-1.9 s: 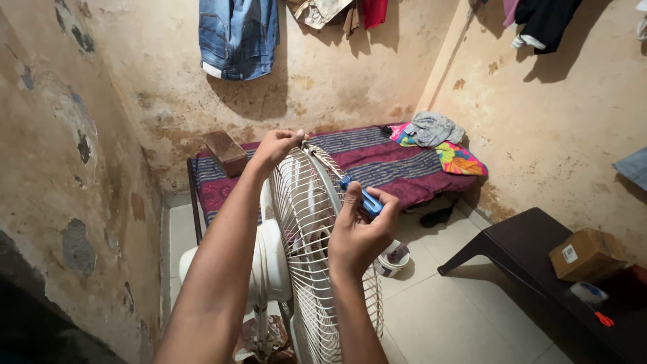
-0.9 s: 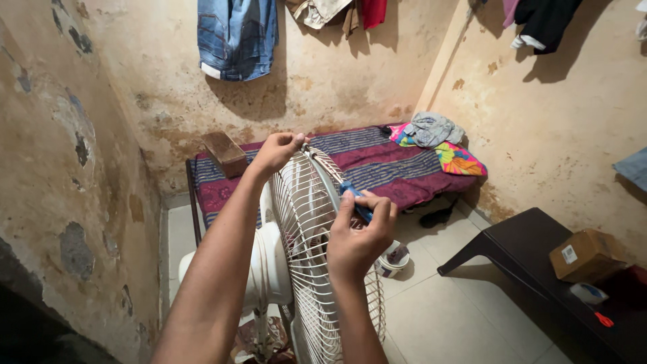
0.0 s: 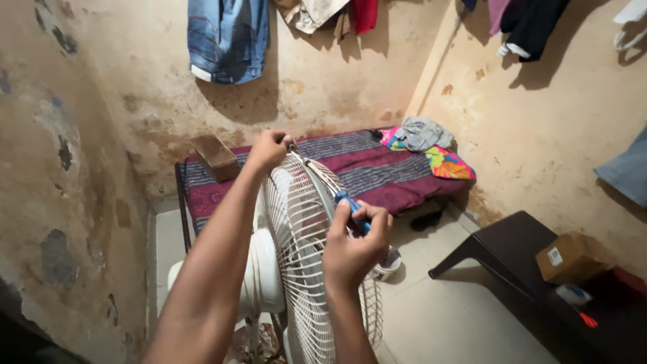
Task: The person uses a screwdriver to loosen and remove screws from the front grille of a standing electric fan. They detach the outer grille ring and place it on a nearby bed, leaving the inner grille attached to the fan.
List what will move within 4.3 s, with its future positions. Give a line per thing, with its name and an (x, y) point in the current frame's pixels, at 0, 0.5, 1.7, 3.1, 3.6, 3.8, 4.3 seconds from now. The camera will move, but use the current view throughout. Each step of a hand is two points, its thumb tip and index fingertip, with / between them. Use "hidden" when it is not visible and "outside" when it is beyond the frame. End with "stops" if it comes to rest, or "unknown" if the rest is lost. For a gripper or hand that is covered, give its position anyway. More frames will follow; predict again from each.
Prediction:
blue-handled screwdriver: (341, 196) (346, 195) (343, 201) (335, 209) (385, 167) (388, 166) (397, 160)
white wire front fan grille: (349, 271) (349, 271) (349, 271) (348, 257) (353, 244) (359, 235) (357, 230)
gray fan grille ring: (326, 202) (331, 217) (338, 251) (337, 258) (337, 257) (335, 259) (334, 267)
left hand: (289, 137)/(294, 143) (289, 134)/(293, 143) (288, 133)/(292, 143) (289, 137)/(292, 147) (291, 140)/(290, 149) (297, 141)/(296, 149) (325, 108)/(326, 118)
right hand: (346, 200)/(358, 215) (356, 197)/(373, 207) (355, 206)/(355, 211) (333, 228)/(348, 228) (374, 194)/(389, 197) (380, 186)/(393, 189) (385, 178)/(399, 182)

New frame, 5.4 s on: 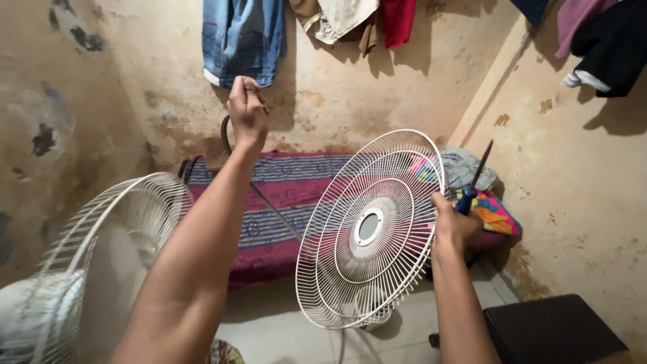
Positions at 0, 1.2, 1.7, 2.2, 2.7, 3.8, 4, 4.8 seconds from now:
blue-handled screwdriver: (470, 188) (435, 195) (418, 228) (413, 229) (407, 225) (342, 184) (388, 183) (405, 212)
white wire front fan grille: (368, 227) (371, 193) (360, 203) (357, 205) (363, 206) stops
gray fan grille ring: (278, 217) (298, 169) (294, 195) (293, 227) (283, 229) (282, 196) (334, 170) (368, 197)
left hand: (246, 78)/(259, 91) (278, 71)/(282, 75) (303, 182)/(304, 181) (309, 240)/(305, 247) (267, 246)/(262, 251) (255, 233)/(246, 240) (308, 206)/(305, 212) (350, 210)/(346, 211)
right hand: (435, 195)/(446, 205) (412, 194)/(413, 196) (399, 226)/(397, 228) (393, 229)/(392, 230) (389, 233)/(392, 238) (343, 193)/(347, 192) (387, 190)/(391, 193) (404, 214)/(408, 225)

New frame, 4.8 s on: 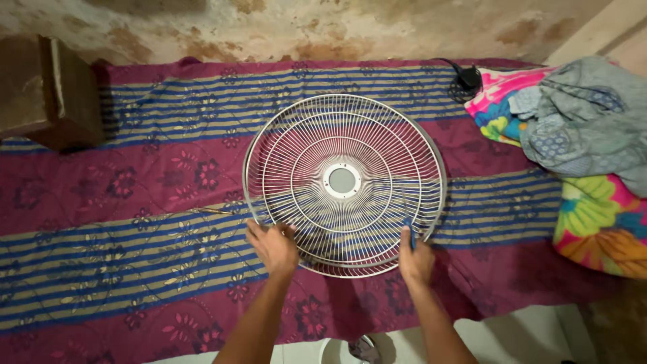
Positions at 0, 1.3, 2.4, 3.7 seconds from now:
blue-handled screwdriver: (408, 221) (380, 206) (394, 221) outside
left hand: (294, 227)/(289, 226) (313, 185)/(311, 177) (323, 191)/(312, 191) outside
right hand: (404, 229)/(408, 243) (381, 217)/(376, 217) (394, 232)/(388, 233) outside

